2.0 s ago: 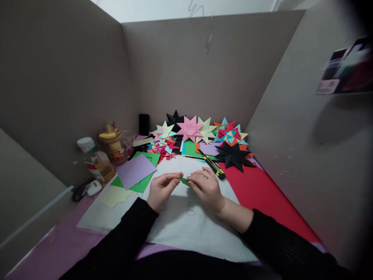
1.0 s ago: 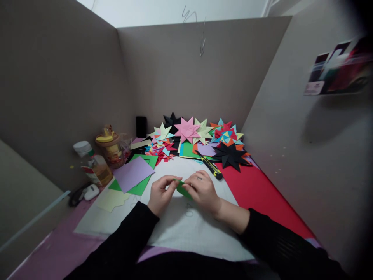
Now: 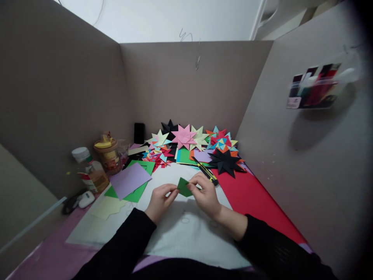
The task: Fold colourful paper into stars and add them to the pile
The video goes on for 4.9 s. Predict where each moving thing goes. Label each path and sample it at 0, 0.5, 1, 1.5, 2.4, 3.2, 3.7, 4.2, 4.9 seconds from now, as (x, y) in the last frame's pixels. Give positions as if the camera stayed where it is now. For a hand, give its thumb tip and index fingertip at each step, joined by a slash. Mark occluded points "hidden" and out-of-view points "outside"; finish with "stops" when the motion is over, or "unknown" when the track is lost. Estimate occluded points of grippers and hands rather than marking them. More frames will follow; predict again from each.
green folded origami paper: (184, 187) (183, 187) (182, 187) (185, 190) (176, 179) (189, 177) (180, 197) (180, 193) (173, 171)
left hand: (178, 190)/(181, 191) (175, 190)/(177, 193) (174, 188)/(174, 194) (176, 189)/(177, 194) (171, 186)/(169, 193) (169, 182)/(169, 183) (167, 184)/(170, 172) (166, 186)/(167, 182) (164, 183)/(158, 178)
right hand: (190, 182)/(189, 188) (188, 178)/(189, 184) (186, 181)/(189, 187) (186, 180)/(189, 185) (180, 170)/(185, 177) (194, 168)/(197, 175) (179, 185)/(173, 184) (186, 177)/(181, 173) (184, 180)/(187, 164)

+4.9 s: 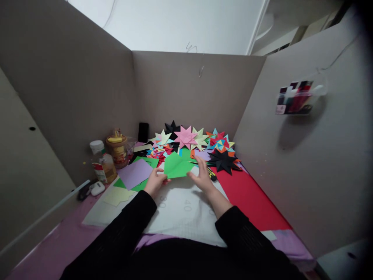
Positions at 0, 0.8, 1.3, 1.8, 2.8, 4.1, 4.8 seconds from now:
green folded origami paper: (177, 166) (173, 178) (172, 177) (172, 178) (172, 177) (175, 179) (174, 159)
left hand: (169, 176)/(164, 171) (169, 190)/(170, 194) (166, 187)/(166, 192) (165, 185)/(163, 190) (164, 191)/(171, 188) (160, 198)/(162, 198) (172, 168)/(166, 164)
right hand: (188, 173)/(191, 160) (177, 190)/(174, 189) (179, 181)/(179, 184) (179, 179)/(180, 182) (178, 179)/(181, 180) (183, 188)/(187, 185) (183, 177)/(186, 169)

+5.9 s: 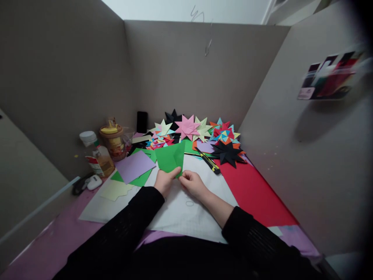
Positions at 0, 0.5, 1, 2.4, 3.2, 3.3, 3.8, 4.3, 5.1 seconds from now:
green folded origami paper: (171, 158) (181, 164) (179, 161) (177, 160) (180, 168) (179, 170) (175, 174) (178, 175) (179, 176)
left hand: (180, 168)/(178, 164) (188, 176)/(185, 166) (186, 173)/(183, 165) (183, 172)/(181, 167) (173, 178)/(177, 162) (168, 180)/(177, 176) (171, 183)/(171, 183) (176, 175)/(172, 177) (176, 175)/(172, 176)
right hand: (179, 178)/(184, 183) (191, 165)/(197, 171) (189, 166)/(191, 167) (203, 159)/(205, 162) (186, 171)/(188, 169) (185, 173)/(185, 169) (186, 184)/(181, 185) (192, 191)/(186, 192) (193, 191)/(185, 192)

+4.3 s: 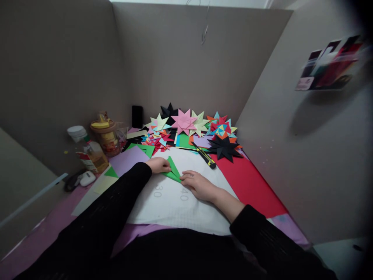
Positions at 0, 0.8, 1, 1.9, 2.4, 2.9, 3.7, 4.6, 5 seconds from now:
green folded origami paper: (173, 170) (174, 170) (174, 171) (174, 171) (174, 171) (169, 169) (167, 168) stops
left hand: (171, 170)/(167, 172) (171, 169)/(167, 171) (171, 169)/(167, 171) (171, 169)/(167, 171) (170, 169)/(166, 169) (161, 165)/(158, 162) (181, 194)/(178, 177) (184, 196)/(182, 176) (183, 200)/(183, 177)

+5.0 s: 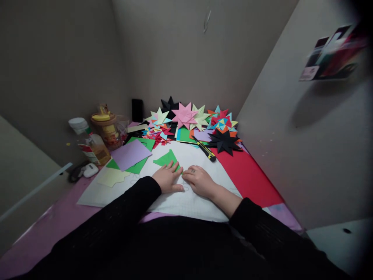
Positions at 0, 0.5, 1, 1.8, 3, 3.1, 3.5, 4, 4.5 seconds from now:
green folded origami paper: (167, 159) (168, 160) (173, 162) (170, 151) (166, 151) (167, 152) (165, 154) (168, 155) (172, 154)
left hand: (184, 191)/(184, 169) (185, 193)/(183, 169) (171, 171)/(172, 161) (173, 161)/(168, 166) (171, 160)/(171, 161) (173, 162)/(172, 162) stops
right hand: (188, 180)/(183, 180) (187, 180)/(180, 178) (186, 176)/(180, 170) (173, 164)/(180, 166) (173, 165)/(175, 168) (176, 163)/(174, 164) (173, 168)/(176, 167) (176, 165)/(174, 165) (176, 168)/(170, 168)

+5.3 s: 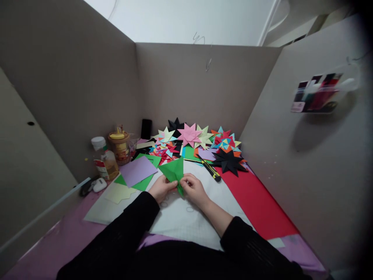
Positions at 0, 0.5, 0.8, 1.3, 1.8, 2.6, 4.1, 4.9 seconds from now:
green folded origami paper: (174, 172) (173, 172) (174, 174) (173, 173) (167, 170) (188, 167) (190, 169) (181, 163)
left hand: (181, 183)/(180, 179) (181, 181)/(180, 175) (181, 183)/(181, 176) (177, 178)/(176, 173) (173, 174)/(172, 169) (180, 182)/(179, 181) (180, 181)/(182, 177) (169, 173)/(169, 173)
right hand: (180, 183)/(180, 184) (179, 184)/(182, 177) (181, 182)/(186, 174) (177, 187)/(181, 177) (175, 188)/(177, 185) (185, 175)/(186, 178) (180, 180)/(180, 184) (183, 181)/(183, 180)

